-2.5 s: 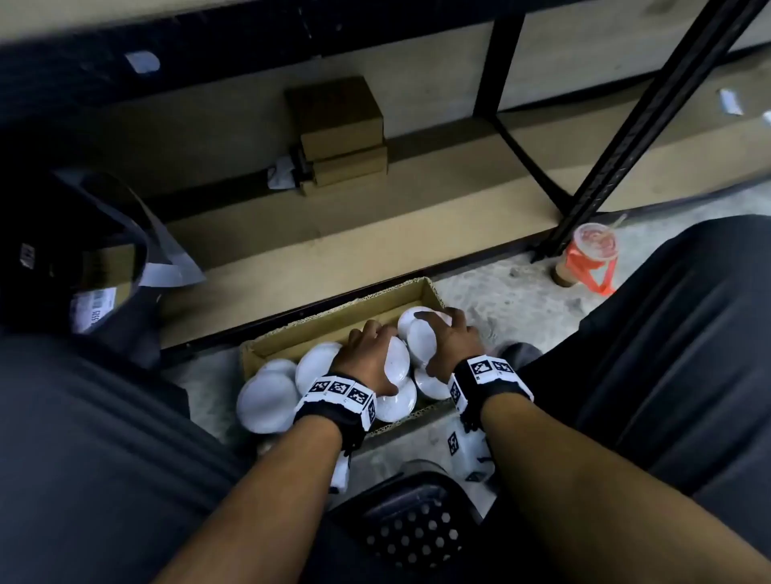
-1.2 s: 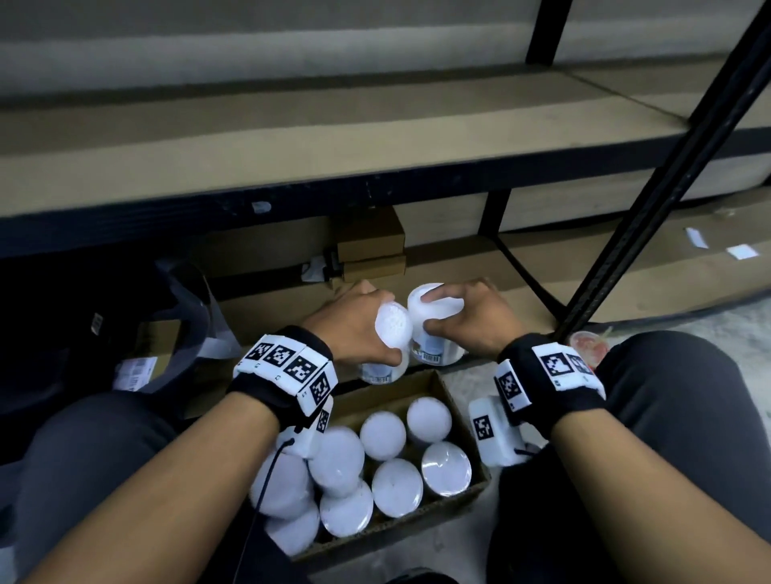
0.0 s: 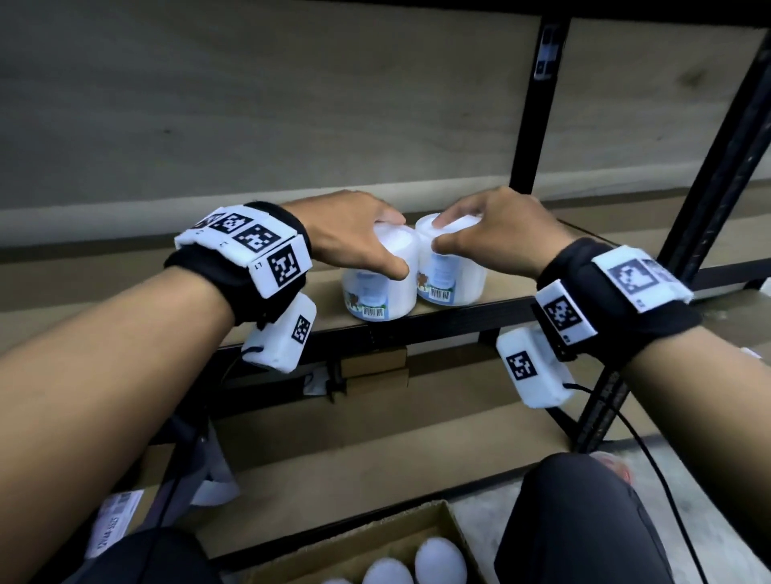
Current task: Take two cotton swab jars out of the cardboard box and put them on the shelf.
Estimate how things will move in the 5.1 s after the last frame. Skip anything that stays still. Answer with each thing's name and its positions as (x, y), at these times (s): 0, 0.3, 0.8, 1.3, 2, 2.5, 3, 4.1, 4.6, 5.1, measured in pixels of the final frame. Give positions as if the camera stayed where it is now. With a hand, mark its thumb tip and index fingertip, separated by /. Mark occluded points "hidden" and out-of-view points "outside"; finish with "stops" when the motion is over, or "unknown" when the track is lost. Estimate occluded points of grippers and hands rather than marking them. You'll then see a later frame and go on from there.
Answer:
white cotton swab jar: (381, 277) (381, 281) (380, 280) (379, 281) (377, 257) (381, 243) (385, 231) (387, 223) stops
white cotton swab jar: (451, 264) (450, 269) (449, 271) (448, 272) (436, 252) (433, 237) (434, 226) stops
left hand: (414, 271)/(404, 248) (405, 271)/(405, 247) (408, 264)/(404, 223) (394, 265)/(405, 240) (389, 244)/(397, 224) (394, 232)/(400, 215) (397, 219)/(401, 202) (406, 212)/(411, 179) (425, 242)/(422, 219) (402, 449)/(398, 422)
right hand: (438, 237)/(437, 223) (433, 242)/(437, 231) (429, 252)/(434, 233) (465, 242)/(426, 239) (443, 235)/(416, 222) (436, 222)/(417, 212) (439, 212)/(423, 206) (448, 203)/(433, 180) (453, 238)/(436, 219) (433, 419)/(417, 396)

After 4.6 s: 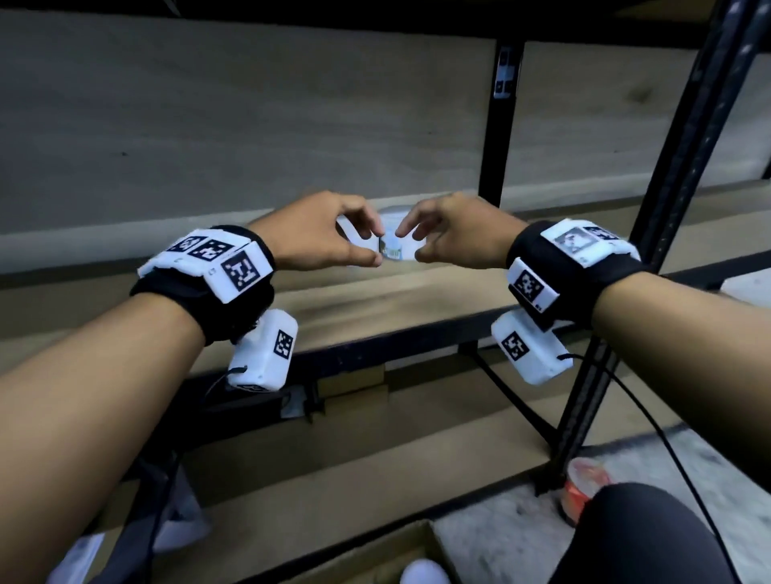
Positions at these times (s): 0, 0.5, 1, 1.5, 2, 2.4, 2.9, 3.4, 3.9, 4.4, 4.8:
white cotton swab jar: hidden outside outside outside outside outside outside outside (126, 552) (111, 374) (149, 329)
white cotton swab jar: hidden outside outside outside outside outside outside outside (263, 478) (262, 330) (273, 306)
left hand: (388, 261)/(384, 238) (373, 477)/(368, 448) outside outside outside outside outside outside/(242, 545) (205, 495)/(235, 399) (197, 315)/(227, 266) (214, 294)/(240, 259)
right hand: (418, 255)/(399, 236) (405, 442)/(388, 419) outside/(340, 568) outside outside outside outside outside/(273, 542) (253, 472)/(267, 419) (238, 290)/(261, 269) (249, 274)/(268, 260)

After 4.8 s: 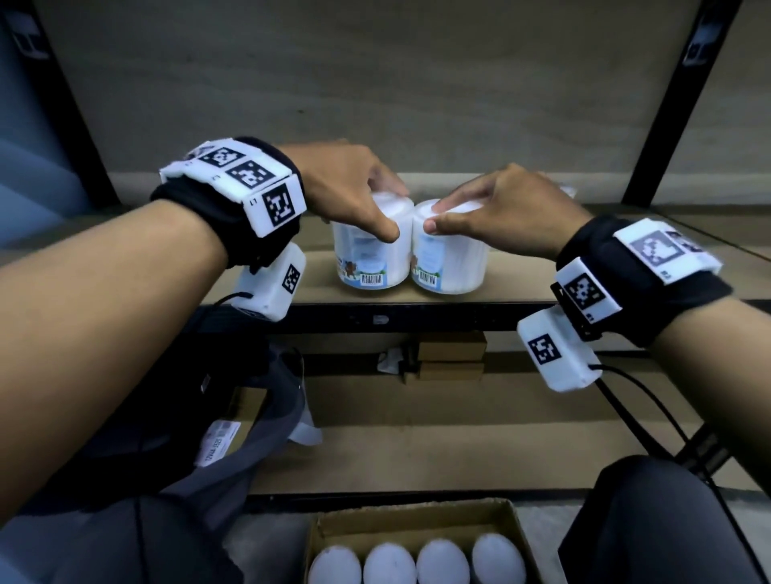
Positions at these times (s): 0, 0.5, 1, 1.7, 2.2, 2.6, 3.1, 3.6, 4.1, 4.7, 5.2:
white cotton swab jar: (373, 244) (367, 255) (366, 256) (368, 256) (372, 238) (377, 228) (380, 218) (383, 212) (387, 210) stops
white cotton swab jar: (449, 249) (440, 254) (439, 255) (439, 257) (434, 238) (433, 225) (432, 216) (432, 210) (436, 208) stops
left hand: (398, 232)/(415, 207) (395, 248)/(403, 229) (396, 244)/(400, 211) (384, 237)/(398, 218) (386, 223)/(398, 206) (390, 210)/(400, 197) (395, 200)/(403, 188) (400, 193)/(405, 181) (401, 191)/(408, 180) (396, 201)/(407, 180) (416, 209)/(422, 184)
right hand: (428, 219)/(436, 211) (417, 227)/(428, 222) (423, 237)/(425, 213) (445, 241)/(424, 224) (438, 229)/(420, 212) (436, 216)/(422, 200) (436, 205)/(424, 192) (436, 199)/(424, 185) (440, 197)/(429, 185) (440, 202)/(431, 187) (457, 211)/(448, 186)

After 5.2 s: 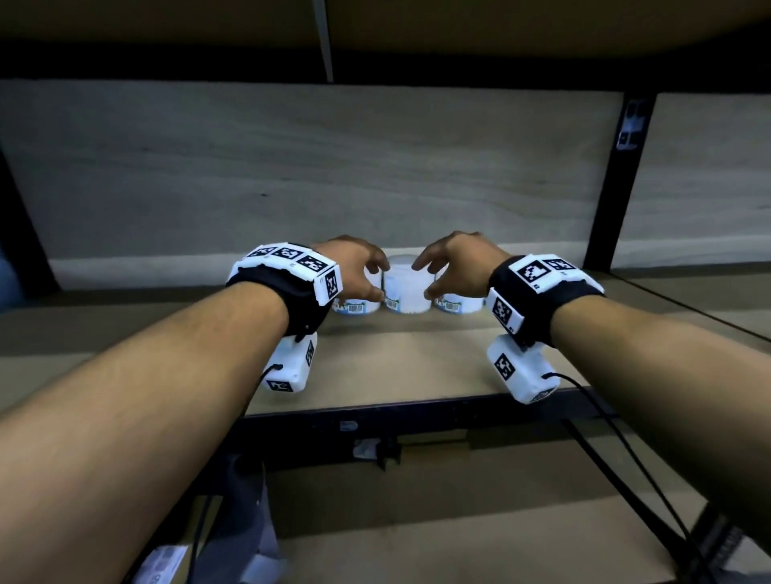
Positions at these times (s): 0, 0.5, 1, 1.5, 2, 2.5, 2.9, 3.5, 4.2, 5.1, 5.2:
white cotton swab jar: outside outside outside outside outside outside outside outside outside (290, 489) (263, 456)
white cotton swab jar: outside outside outside outside outside outside outside outside outside (413, 550) (375, 495)
left hand: (383, 293)/(389, 266) (446, 379)/(444, 354) (496, 533)/(489, 496) outside outside outside outside outside outside/(467, 558) (353, 423)/(352, 356) (329, 394)/(332, 336)
right hand: (426, 294)/(415, 268) (472, 379)/(459, 353) (523, 529)/(506, 498) outside outside outside outside outside outside/(494, 550) (387, 411)/(396, 362) (362, 382)/(375, 337)

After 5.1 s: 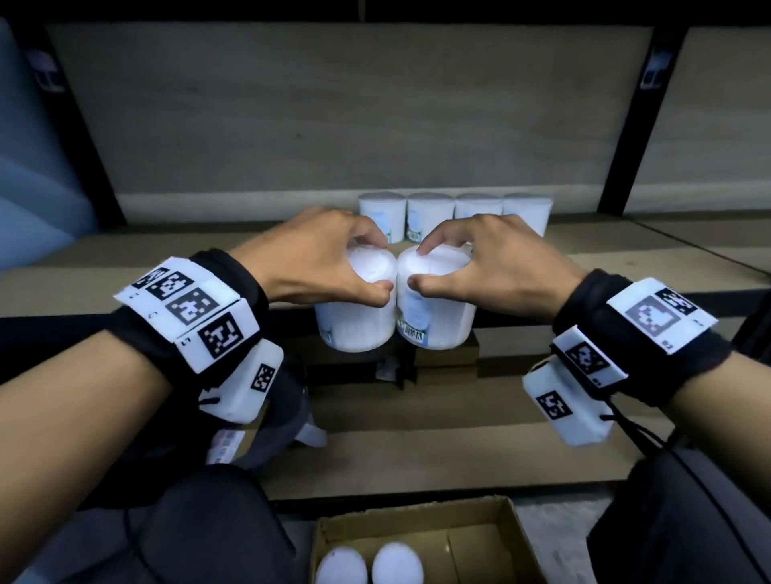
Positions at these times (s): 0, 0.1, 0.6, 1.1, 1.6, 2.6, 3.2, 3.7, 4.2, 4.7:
white cotton swab jar: (357, 301) (338, 282) (277, 237) (263, 253) (258, 256) (256, 254) (253, 248) (257, 240) (265, 234) (275, 225)
white cotton swab jar: (435, 297) (417, 281) (353, 236) (332, 250) (328, 255) (329, 256) (320, 249) (315, 238) (317, 230) (323, 222)
left hand: (390, 288)/(387, 250) (373, 267)/(372, 234) (313, 225)/(319, 202) (299, 244)/(305, 223) (297, 241)/(300, 213) (278, 243)/(295, 232) (273, 236)/(287, 225) (275, 226)/(285, 216) (281, 215)/(288, 204) (288, 207)/(294, 198)
right hand: (414, 279)/(421, 254) (397, 259)/(405, 235) (333, 210)/(349, 202) (313, 228)/(329, 220) (305, 237)/(322, 229) (338, 245)/(322, 235) (325, 236)/(316, 227) (319, 226)/(308, 217) (321, 217)/(311, 208) (327, 208)/(318, 200)

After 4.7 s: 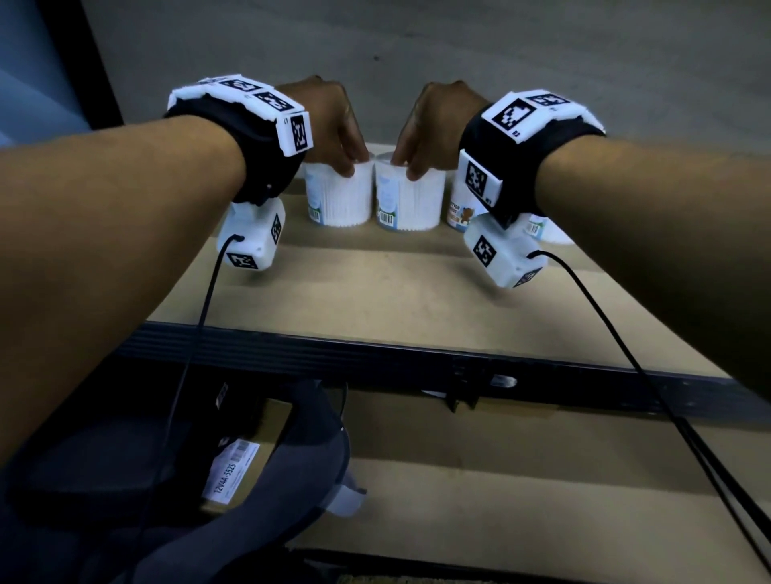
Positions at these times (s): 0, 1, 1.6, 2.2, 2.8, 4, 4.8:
white cotton swab jar: (339, 191) (356, 175) (618, 227) (618, 227) hidden hidden hidden
white cotton swab jar: (410, 194) (439, 194) (439, 194) (439, 194) hidden hidden hidden
left hand: (352, 163)/(363, 150) (364, 194)/(375, 147) (500, 223)/(507, 194) (715, 495)/(685, 476) outside outside outside
right hand: (412, 171)/(399, 157) (459, 147)/(423, 132) (636, 208)/(581, 192) (751, 487)/(698, 462) outside outside outside

